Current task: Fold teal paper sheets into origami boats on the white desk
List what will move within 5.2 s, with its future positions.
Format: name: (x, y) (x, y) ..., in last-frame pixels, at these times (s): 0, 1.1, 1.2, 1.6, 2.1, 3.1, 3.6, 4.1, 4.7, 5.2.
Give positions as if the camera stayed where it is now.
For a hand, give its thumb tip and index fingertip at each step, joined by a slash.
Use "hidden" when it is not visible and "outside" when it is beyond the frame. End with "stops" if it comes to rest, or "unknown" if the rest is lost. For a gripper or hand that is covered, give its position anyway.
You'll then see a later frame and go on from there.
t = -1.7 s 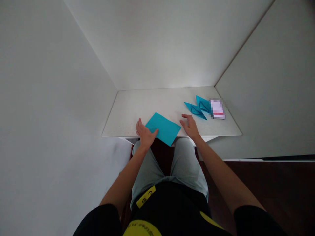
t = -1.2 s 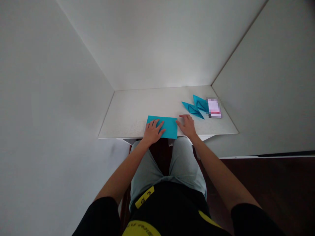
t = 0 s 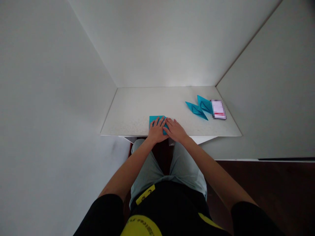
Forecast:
left hand: (168, 133)/(167, 119) (154, 121)/(149, 114) (154, 119)/(151, 113) (166, 131)/(165, 123) (170, 136)/(167, 127) (166, 133)/(163, 122) (160, 136)/(160, 126) (158, 129)/(159, 125) (166, 138)/(165, 127) (152, 137)/(157, 130)
right hand: (163, 129)/(163, 121) (167, 136)/(166, 124) (167, 136)/(166, 124) (167, 135)/(166, 124) (163, 124)/(161, 120) (163, 123)/(160, 117) (171, 135)/(170, 127) (175, 129)/(173, 125) (167, 136)/(165, 127) (176, 138)/(174, 129)

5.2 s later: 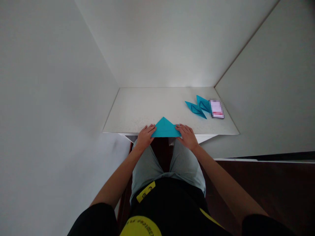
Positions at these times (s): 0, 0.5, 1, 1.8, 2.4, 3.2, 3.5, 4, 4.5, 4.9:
left hand: (152, 135)/(158, 128) (157, 122)/(154, 123) (155, 126)/(161, 124) (151, 124)/(150, 119) (153, 135)/(155, 130) (157, 127)/(156, 128) (158, 134)/(159, 129) (157, 127)/(157, 119) (157, 126)/(156, 120) (153, 121)/(155, 117)
right hand: (176, 136)/(174, 128) (181, 121)/(182, 123) (181, 126)/(175, 123) (169, 133)/(164, 131) (164, 136)/(161, 132) (165, 139)/(162, 133) (164, 141)/(160, 133) (178, 134)/(174, 129) (175, 129)/(174, 129) (175, 125)/(174, 119)

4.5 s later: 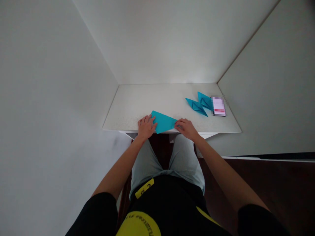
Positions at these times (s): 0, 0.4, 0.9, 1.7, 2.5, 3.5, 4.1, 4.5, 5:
teal origami paper: (163, 122) (164, 122) (166, 124) (165, 126) (164, 120) (165, 124) (172, 121) (173, 125) (173, 126)
left hand: (156, 123)/(156, 117) (153, 119)/(154, 115) (155, 120)/(157, 118) (158, 131)/(158, 122) (154, 121)/(154, 121) (154, 131)/(158, 127) (160, 128)/(162, 125) (167, 133)/(164, 126) (175, 133)/(165, 117)
right hand: (175, 127)/(174, 127) (174, 123)/(174, 116) (177, 122)/(175, 119) (169, 133)/(170, 121) (178, 122)/(177, 122) (178, 132)/(175, 128) (181, 122)/(181, 119) (180, 123)/(181, 115) (176, 119)/(173, 115)

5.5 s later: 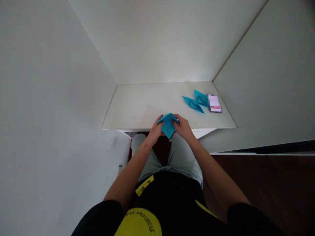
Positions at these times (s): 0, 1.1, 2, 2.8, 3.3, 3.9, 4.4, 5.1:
left hand: (164, 121)/(163, 115) (169, 122)/(169, 114) (160, 126)/(162, 121) (160, 122)/(163, 117) (159, 131)/(160, 127) (159, 122)/(163, 119) (162, 130)/(165, 121) (165, 121)/(164, 117)
right hand: (172, 121)/(168, 116) (170, 125)/(169, 119) (171, 127)/(169, 122) (161, 132)/(161, 120) (172, 128)/(169, 125) (177, 118)/(174, 118) (165, 130)/(165, 119) (174, 124)/(174, 115)

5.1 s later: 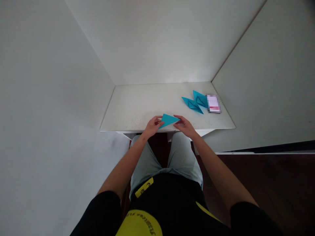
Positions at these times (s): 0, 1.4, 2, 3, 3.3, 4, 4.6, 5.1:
left hand: (164, 123)/(163, 118) (165, 124)/(164, 116) (166, 122)/(162, 120) (156, 114)/(154, 116) (166, 125)/(160, 112) (163, 122)/(165, 113) (162, 116)/(162, 114) (165, 129)/(167, 120)
right hand: (173, 125)/(173, 116) (169, 122)/(167, 118) (169, 121)/(169, 119) (182, 112)/(183, 114) (178, 114)/(180, 115) (175, 116)/(179, 111) (174, 117)/(175, 114) (168, 120)/(166, 114)

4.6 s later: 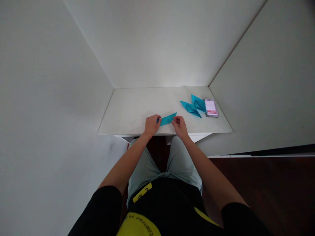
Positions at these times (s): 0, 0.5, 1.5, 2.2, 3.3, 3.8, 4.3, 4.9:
teal origami paper: (167, 119) (165, 119) (164, 121) (187, 113) stops
left hand: (161, 119)/(161, 118) (164, 132)/(166, 123) (154, 124)/(154, 119) (150, 120)/(150, 119) (151, 121)/(149, 119) (151, 121)/(149, 119) (151, 121)/(147, 117) (151, 121)/(145, 115)
right hand: (172, 120)/(173, 118) (167, 124)/(165, 117) (173, 124)/(172, 121) (188, 121)/(188, 119) unknown

